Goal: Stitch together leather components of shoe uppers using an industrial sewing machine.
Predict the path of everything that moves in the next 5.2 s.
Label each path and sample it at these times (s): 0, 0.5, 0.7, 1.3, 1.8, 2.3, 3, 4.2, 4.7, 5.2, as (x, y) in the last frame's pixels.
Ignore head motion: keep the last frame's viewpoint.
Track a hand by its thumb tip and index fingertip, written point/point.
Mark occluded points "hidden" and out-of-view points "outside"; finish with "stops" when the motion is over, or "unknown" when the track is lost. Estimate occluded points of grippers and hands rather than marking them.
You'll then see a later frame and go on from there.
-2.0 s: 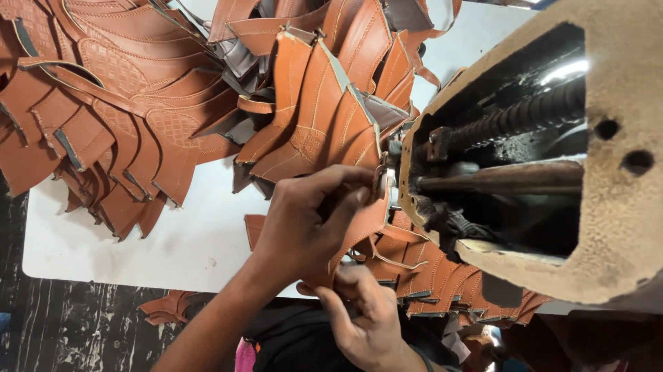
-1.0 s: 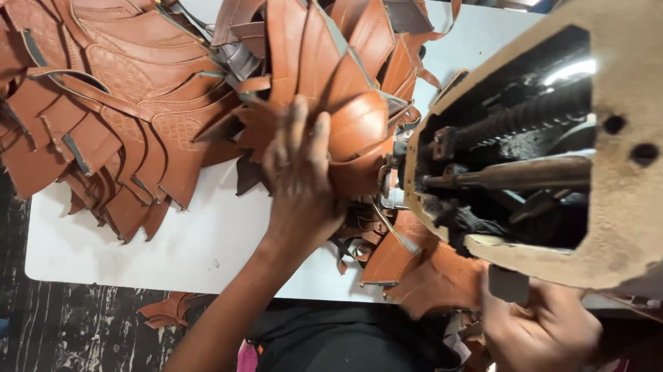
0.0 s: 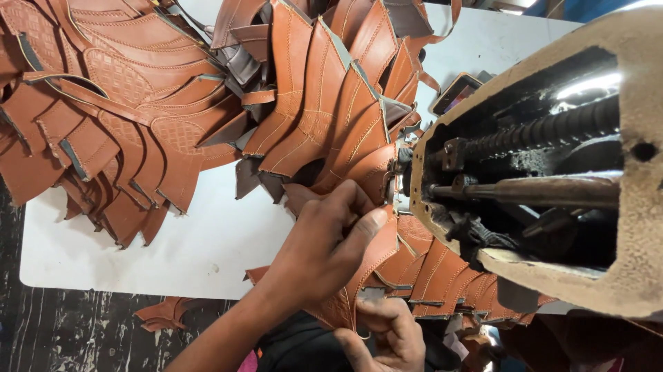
brown leather shoe upper: (352, 263) (348, 257) (340, 249) (319, 231) (323, 213) (342, 197) (362, 204) stops
brown leather shoe upper: hidden hidden hidden hidden hidden (435, 280) (429, 303) (346, 258) (336, 240) (325, 214)
left hand: (376, 212)/(360, 219) (373, 201)/(362, 206) (370, 192)/(366, 192) (371, 170)/(365, 175) (380, 166)/(367, 167) (344, 239)/(291, 156) (435, 272)/(416, 250) (382, 216)/(357, 184) (376, 199)/(368, 181) (378, 175)/(361, 146)
right hand: (341, 334)/(361, 309) (338, 317)/(354, 301) (328, 302)/(347, 293) (361, 249)/(400, 229) (338, 246)/(348, 224) (442, 252)/(474, 256) (463, 344)/(448, 335) (332, 314)/(323, 302) (325, 292)/(317, 288) (342, 298)/(343, 279)

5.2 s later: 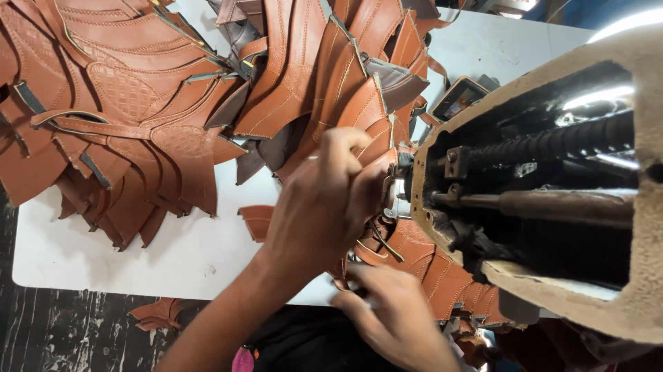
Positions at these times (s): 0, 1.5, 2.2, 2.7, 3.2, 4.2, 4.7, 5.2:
brown leather shoe upper: (321, 212) (339, 180) (339, 180) (339, 180) hidden hidden hidden hidden
brown leather upper with grey lining: hidden (344, 270) (314, 233) (330, 95) stops
brown leather shoe upper: hidden hidden hidden hidden (386, 281) (339, 237) (333, 204) (350, 183)
left hand: (374, 173)/(358, 144) (366, 216)/(347, 187) (379, 172)/(353, 159) (386, 261)/(373, 250) (398, 234)/(366, 218) (377, 189)/(366, 194) (396, 154)/(377, 130) (350, 214)/(349, 147)
right hand: (338, 295)/(339, 277) (341, 333)/(333, 305) (334, 277)/(320, 273) (473, 283)/(496, 273) (402, 308)/(417, 311) (338, 292)/(355, 284) (355, 262)/(358, 245) (502, 269)/(539, 259)

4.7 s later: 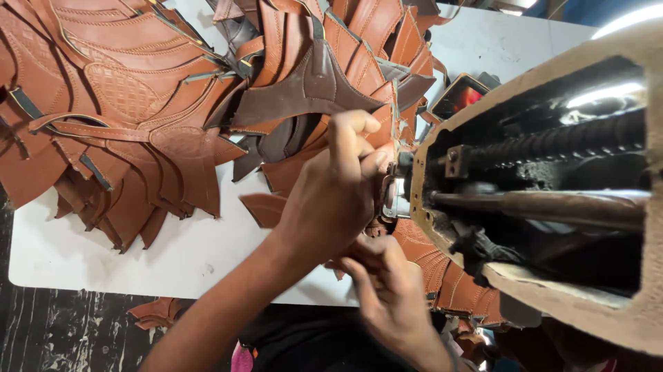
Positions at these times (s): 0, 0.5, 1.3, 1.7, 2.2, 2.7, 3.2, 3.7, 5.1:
brown leather shoe upper: (321, 207) (340, 184) (344, 200) (344, 200) (344, 200) hidden hidden hidden hidden
brown leather shoe upper: hidden (462, 299) (351, 282) (329, 263) (315, 228) (313, 204) (335, 191) (328, 154) (328, 154)
brown leather shoe upper: hidden hidden hidden hidden hidden hidden (417, 316) (354, 279) (319, 233)
left hand: (385, 154)/(366, 130) (342, 214)/(338, 147) (368, 235)/(349, 193) (364, 215)/(336, 178) (372, 171)/(348, 142) (358, 231)/(325, 163) (361, 259)/(337, 154) (377, 235)/(358, 204) (370, 185)/(352, 170)
right hand: (347, 263)/(350, 246) (495, 268)/(532, 258) (349, 325)/(350, 306) (328, 307)/(315, 297) (331, 270)/(315, 261) (478, 295)/(497, 279) (459, 305)/(472, 301) (354, 316)/(374, 305) (366, 262)/(380, 257)

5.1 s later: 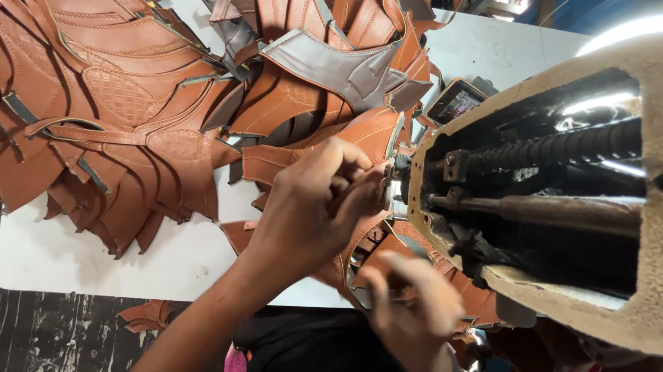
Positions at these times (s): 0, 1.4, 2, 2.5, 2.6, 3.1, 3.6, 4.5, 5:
brown leather shoe upper: (337, 145) (330, 159) (324, 82) stops
brown leather shoe upper: (326, 227) (344, 202) (316, 127) stops
brown leather shoe upper: hidden (478, 344) (361, 283) (345, 266) (340, 262) (327, 237) (342, 203) (345, 191) (345, 191)
brown leather shoe upper: hidden hidden hidden hidden hidden hidden hidden (360, 289) (330, 261)
left hand: (376, 182)/(360, 168) (375, 245)/(352, 189) (381, 228)/(361, 210) (369, 220)/(355, 203) (368, 217)/(351, 200) (376, 183)/(360, 174) (355, 218)/(334, 156) (382, 244)/(363, 223) (369, 220)/(339, 192)
right hand: (370, 259)/(384, 254) (505, 320)/(529, 308) (359, 331)/(406, 271) (341, 327)/(393, 267) (339, 322)/(392, 263) (331, 281)/(375, 233) (403, 261)/(441, 248) (358, 325)/(355, 311) (335, 307)/(325, 288)

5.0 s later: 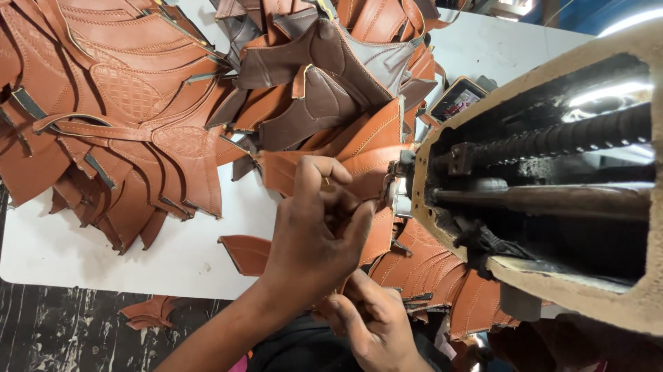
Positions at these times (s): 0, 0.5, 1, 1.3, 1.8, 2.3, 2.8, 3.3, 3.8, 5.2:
brown leather shoe upper: (331, 248) (314, 215) (321, 110) stops
brown leather shoe upper: hidden hidden (458, 300) (449, 318) (349, 269) (328, 250) (318, 215) (345, 184) (338, 194) (338, 194)
brown leather shoe upper: hidden hidden hidden hidden hidden hidden hidden (409, 267) (397, 287) (334, 221)
left hand: (370, 207)/(341, 179) (374, 161)/(354, 159) (378, 248)/(363, 235) (409, 264)/(388, 259) (379, 224)/(356, 198) (373, 206)/(350, 180) (385, 161)/(370, 147) (345, 203)/(350, 141) (399, 239)/(373, 216) (392, 158)/(370, 134)
right hand: (336, 296)/(326, 278) (334, 254)/(325, 236) (471, 270)/(509, 260) (475, 304)/(494, 305) (365, 317)/(364, 289) (341, 300)/(333, 272) (345, 257)/(343, 230) (417, 257)/(452, 281) (402, 313)/(426, 314) (353, 266)/(334, 256)

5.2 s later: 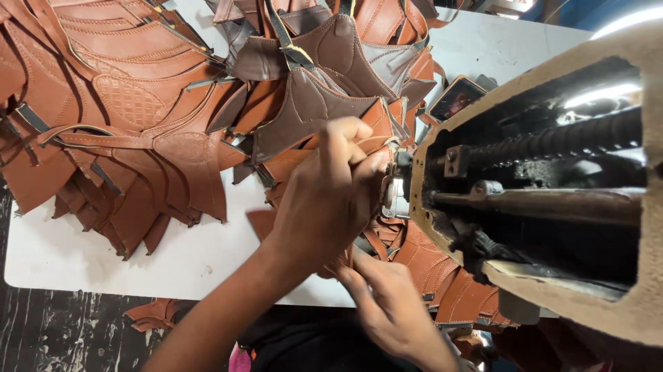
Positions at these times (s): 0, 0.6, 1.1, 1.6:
brown leather shoe upper: (321, 222) (362, 203) (379, 180) (379, 180)
brown leather shoe upper: hidden (497, 298) (366, 276) (350, 273)
left hand: (379, 159)/(357, 135) (402, 253)/(368, 160) (404, 226)/(384, 205) (386, 216)/(363, 183)
right hand: (346, 265)/(327, 256) (481, 271)/(521, 252) (372, 320)/(397, 272) (360, 319)/(380, 268)

